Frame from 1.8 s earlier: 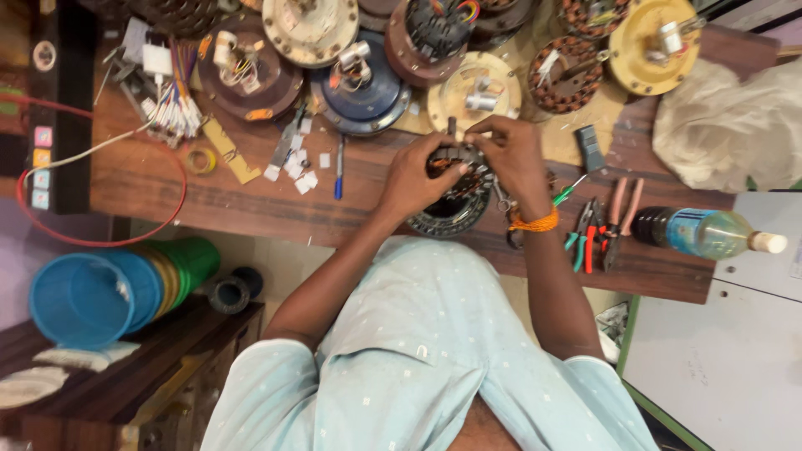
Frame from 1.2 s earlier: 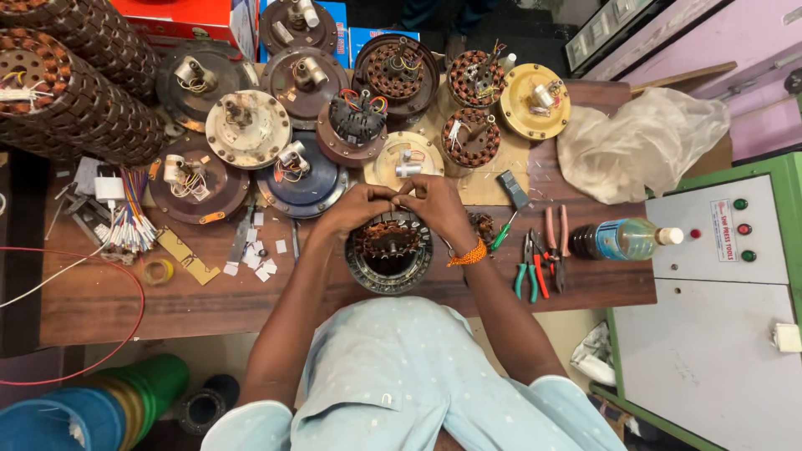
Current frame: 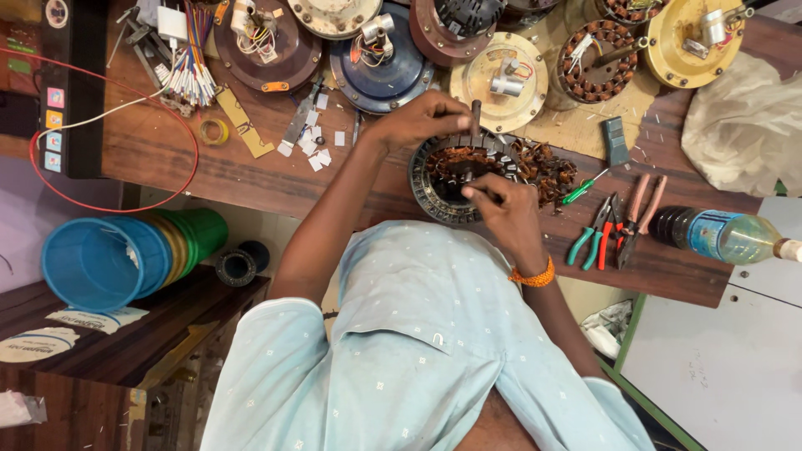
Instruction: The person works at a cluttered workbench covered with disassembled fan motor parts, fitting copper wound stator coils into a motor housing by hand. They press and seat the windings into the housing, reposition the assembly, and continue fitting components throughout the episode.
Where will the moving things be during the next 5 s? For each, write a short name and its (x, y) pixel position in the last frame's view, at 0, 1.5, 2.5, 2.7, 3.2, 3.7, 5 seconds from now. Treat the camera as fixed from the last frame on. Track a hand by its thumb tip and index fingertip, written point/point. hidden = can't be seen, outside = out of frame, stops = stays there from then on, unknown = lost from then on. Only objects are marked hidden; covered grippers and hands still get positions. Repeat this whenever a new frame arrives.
copper-wound stator with shaft: (462, 160) (468, 158) (466, 170) (467, 171) (481, 169) (479, 162) (477, 155)
left hand: (468, 134)/(476, 133) (493, 129)/(497, 125) (476, 147)/(480, 145) (479, 147)/(484, 146) (491, 168)/(489, 142) (487, 158)/(485, 133) (485, 126)/(491, 124)
right hand: (469, 189)/(473, 187) (505, 111)/(511, 106) (482, 177)/(486, 170) (486, 184)/(488, 179) (508, 181)/(513, 175) (503, 134)/(511, 131) (534, 123)/(533, 130)

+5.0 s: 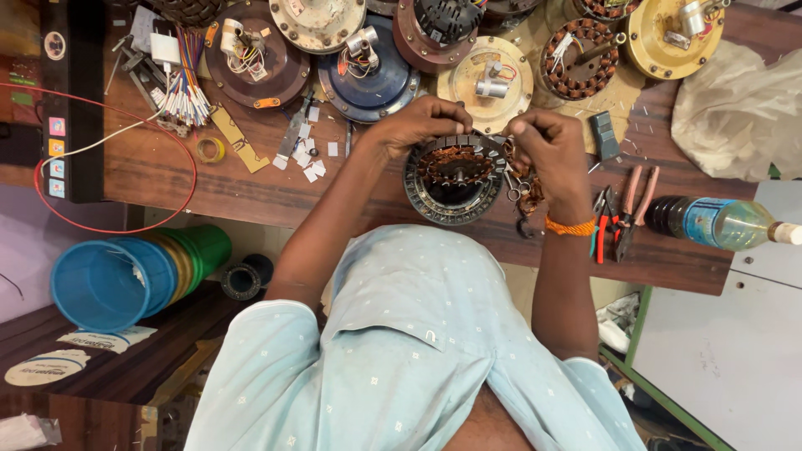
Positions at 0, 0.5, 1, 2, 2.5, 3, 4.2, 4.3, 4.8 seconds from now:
left hand: (462, 132)/(469, 129) (451, 136)/(459, 132) (468, 154)/(458, 130) (469, 152)/(468, 127) (469, 152)/(466, 125) (475, 154)/(474, 129) (475, 121)/(484, 116) (471, 124)/(482, 120) (469, 129)/(477, 130)
right hand: (506, 127)/(506, 133) (454, 179)/(456, 173) (490, 170)/(487, 171) (504, 184)/(496, 183) (514, 186)/(502, 192) (512, 145)/(507, 144) (477, 106)/(484, 102) (480, 110)/(488, 105) (475, 164)/(484, 159)

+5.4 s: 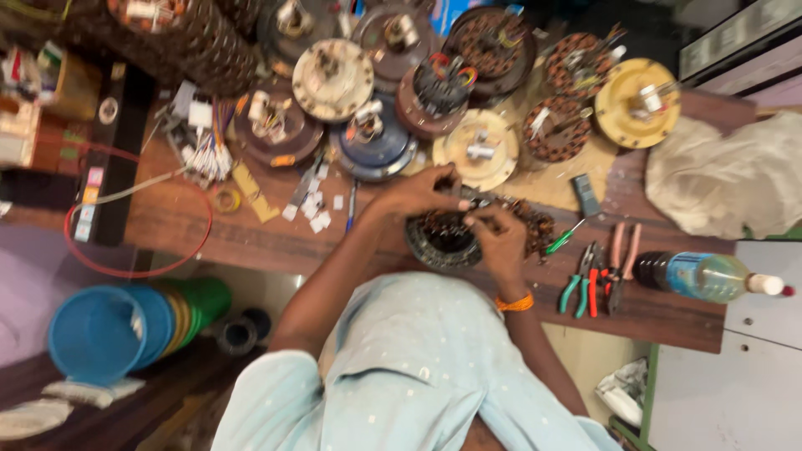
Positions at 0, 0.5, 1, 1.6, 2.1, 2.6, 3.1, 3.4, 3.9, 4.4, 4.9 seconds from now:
copper-wound stator with shaft: (449, 222) (461, 209) (465, 212) (448, 213) (445, 227) (450, 229) (453, 229) (455, 230) (449, 220) (442, 217) (450, 223)
left hand: (466, 207)/(458, 194) (473, 200)/(462, 183) (473, 208)/(468, 185) (457, 217)/(461, 190) (451, 223)/(449, 199) (455, 226)/(453, 205) (461, 224)/(454, 198) (459, 224)/(453, 198) (463, 192)/(471, 187) (452, 196)/(459, 195) (467, 193)/(472, 185)
right hand: (470, 220)/(473, 220) (481, 215)/(484, 213) (485, 218)/(487, 217) (468, 237)/(466, 239) (475, 242)/(468, 247) (480, 241)/(482, 235) (469, 204)/(473, 205) (469, 197)/(473, 196) (473, 178)/(484, 178) (450, 225)/(458, 221) (482, 235)/(484, 236)

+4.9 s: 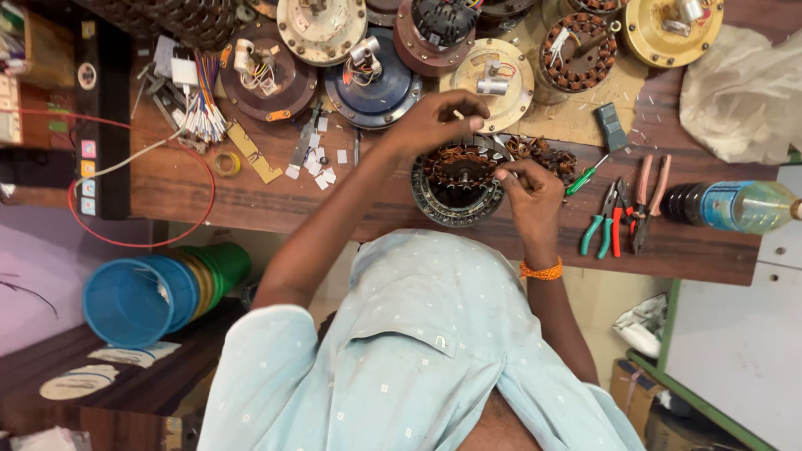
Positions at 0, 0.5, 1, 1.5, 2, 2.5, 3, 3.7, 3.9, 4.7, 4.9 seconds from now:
copper-wound stator with shaft: (461, 163) (472, 161) (468, 155) (461, 155) (463, 152) (462, 150) (470, 144) (469, 146) (472, 149) stops
left hand: (480, 127)/(485, 117) (480, 152)/(475, 131) (469, 126)/(468, 114) (469, 125)/(477, 125) (467, 131)/(476, 130) (466, 126)/(473, 123) (474, 148)/(473, 122) (477, 143)/(476, 118) (478, 141)/(477, 118) (480, 148)/(471, 125) (473, 124)/(469, 114)
right hand: (498, 174)/(500, 175) (501, 132)/(505, 133) (486, 118)/(484, 116) (488, 108)/(492, 111) (482, 143)/(487, 140) (472, 158)/(472, 151) (490, 168)/(492, 165) (501, 163)/(498, 163) (502, 162)/(502, 158) (488, 111)/(492, 116) (485, 111)/(489, 112)

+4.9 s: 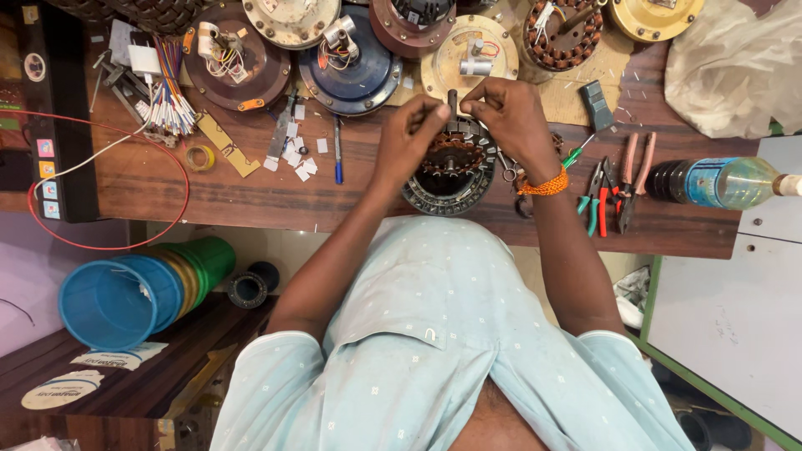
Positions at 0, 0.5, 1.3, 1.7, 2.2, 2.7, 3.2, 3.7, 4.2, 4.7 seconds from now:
copper-wound stator with shaft: (454, 149) (449, 147) (444, 144) (447, 145) (467, 135) (467, 135) (459, 131) (459, 142) (461, 132) (459, 132)
left hand: (455, 120)/(451, 109) (459, 117)/(467, 116) (450, 119)/(458, 119) (452, 119)/(459, 120) (475, 134)/(471, 109) (479, 129)/(470, 104) (444, 91)/(455, 94) (468, 106)/(473, 105) (455, 106)/(461, 108) (456, 105)/(462, 98)
right hand: (467, 106)/(471, 106) (473, 97)/(489, 99) (459, 141)/(463, 135) (463, 156)/(464, 151) (507, 133)/(510, 127) (480, 99)/(482, 96) (472, 88)/(477, 86) (482, 90)/(493, 83) (490, 113)/(490, 117) (498, 95)/(493, 109)

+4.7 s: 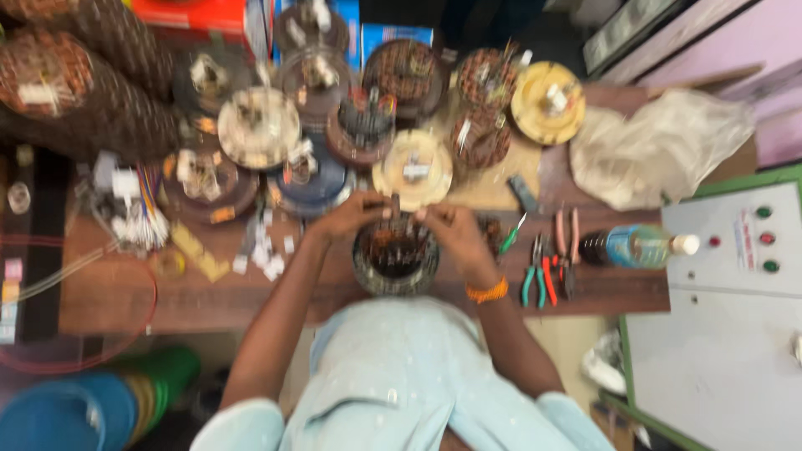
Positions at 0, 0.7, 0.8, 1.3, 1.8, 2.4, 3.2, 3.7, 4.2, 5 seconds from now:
copper-wound stator with shaft: (396, 238) (394, 236) (392, 238) (399, 235) (411, 229) (411, 231) (399, 235) (401, 242) (410, 228) (409, 231)
left hand: (393, 215)/(398, 208) (398, 217)/(404, 217) (397, 215)/(403, 216) (414, 227)/(401, 212) (417, 228)/(402, 210) (416, 228)/(402, 208) (400, 214)/(407, 211) (408, 228)/(409, 218) (422, 227)/(414, 203) (414, 228)/(397, 210)
right hand: (418, 210)/(418, 219) (403, 242)/(403, 234) (401, 246)/(401, 238) (426, 244)/(427, 240) (442, 249)/(444, 248) (424, 196)/(426, 196) (411, 216)/(415, 213) (415, 243)/(419, 239) (438, 239)/(438, 232) (417, 197)/(420, 196)

